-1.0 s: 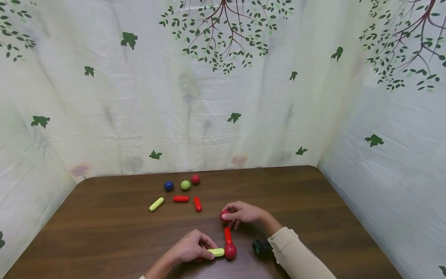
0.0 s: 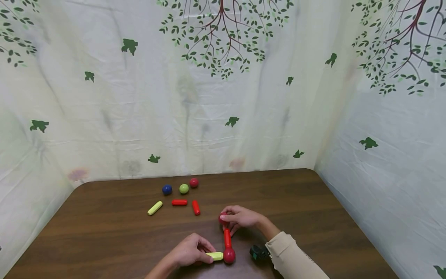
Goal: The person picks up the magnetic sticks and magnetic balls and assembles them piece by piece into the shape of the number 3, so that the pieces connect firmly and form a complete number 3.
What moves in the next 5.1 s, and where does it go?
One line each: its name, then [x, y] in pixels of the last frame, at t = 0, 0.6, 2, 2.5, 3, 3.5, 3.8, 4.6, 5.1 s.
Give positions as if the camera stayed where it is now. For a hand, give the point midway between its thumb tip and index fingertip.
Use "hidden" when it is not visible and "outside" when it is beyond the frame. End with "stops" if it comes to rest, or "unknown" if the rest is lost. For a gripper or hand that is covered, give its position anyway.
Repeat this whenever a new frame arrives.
right hand: [214, 219] [216, 219] [216, 222] [216, 223] [216, 224] [213, 213] [202, 206] [188, 207] [190, 208]

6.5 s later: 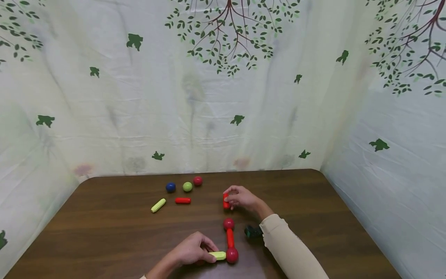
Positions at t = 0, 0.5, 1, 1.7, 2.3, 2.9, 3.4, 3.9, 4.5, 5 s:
red magnetic stick: [226, 201] [228, 206] [228, 210] stops
red magnetic ball: [198, 181] [198, 181] [198, 181] [198, 181] [198, 181] [198, 181] [198, 181] [196, 182] [205, 182] [218, 182]
right hand: [218, 197] [220, 203] [219, 206] [218, 207] [218, 204] [215, 192] [198, 184] [189, 184] [195, 185] [208, 183]

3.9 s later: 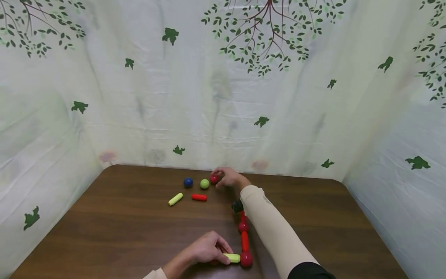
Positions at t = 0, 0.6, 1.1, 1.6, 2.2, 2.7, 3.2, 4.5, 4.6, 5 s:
red magnetic ball: [215, 179] [224, 181] [237, 182] [245, 191] [245, 197] stops
right hand: [208, 181] [214, 183] [228, 182] [236, 189] [237, 193] stops

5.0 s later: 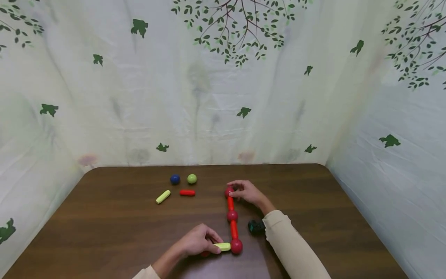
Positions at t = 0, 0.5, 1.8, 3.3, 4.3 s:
left hand: [216, 249] [215, 250] [215, 250] [187, 192] [187, 201]
right hand: [222, 190] [228, 198] [222, 203] stops

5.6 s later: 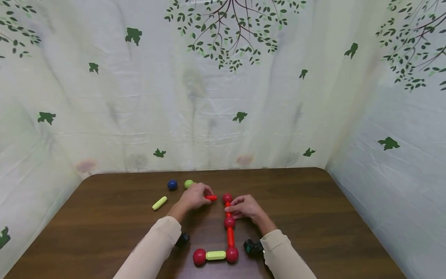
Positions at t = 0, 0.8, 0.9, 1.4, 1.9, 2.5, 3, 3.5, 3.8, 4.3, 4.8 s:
green magnetic ball: [189, 184] [189, 184] [189, 184] [189, 184] [189, 184] [189, 185] [190, 185] [193, 190] [192, 190] [192, 196] [191, 201]
left hand: [205, 199] [211, 199] [211, 199] [211, 200] [206, 198] [185, 185] [189, 185] [191, 189] [189, 190] [189, 196] [188, 202]

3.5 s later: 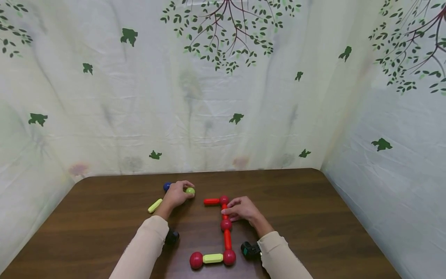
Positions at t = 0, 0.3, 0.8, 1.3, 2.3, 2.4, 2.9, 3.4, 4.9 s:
green magnetic ball: [190, 192] [188, 192] [188, 198] [187, 203] [195, 202] stops
left hand: [187, 191] [186, 192] [185, 198] [184, 204] [190, 203] [191, 203] [195, 203] [193, 204] [151, 206]

